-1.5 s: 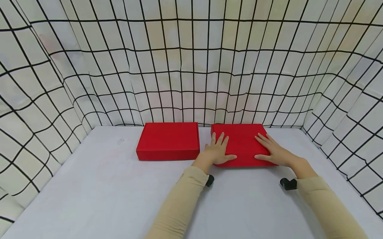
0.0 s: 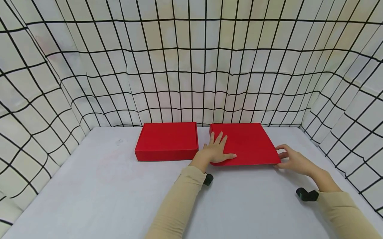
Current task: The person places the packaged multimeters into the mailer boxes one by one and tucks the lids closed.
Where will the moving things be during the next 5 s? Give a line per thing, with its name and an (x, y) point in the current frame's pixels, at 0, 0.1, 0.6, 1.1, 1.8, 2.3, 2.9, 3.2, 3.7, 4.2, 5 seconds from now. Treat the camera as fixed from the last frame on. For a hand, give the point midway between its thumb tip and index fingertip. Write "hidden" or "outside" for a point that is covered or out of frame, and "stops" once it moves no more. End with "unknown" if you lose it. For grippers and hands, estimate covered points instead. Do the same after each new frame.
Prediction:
right hand: (266, 157) (267, 156) (266, 154) (256, 147) stops

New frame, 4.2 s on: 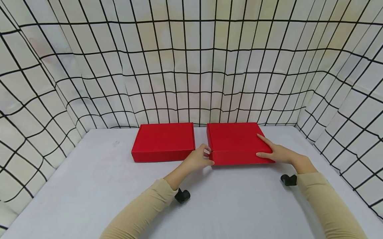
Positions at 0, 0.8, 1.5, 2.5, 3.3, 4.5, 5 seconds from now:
left hand: (206, 156) (206, 156) (207, 157) (213, 148) unknown

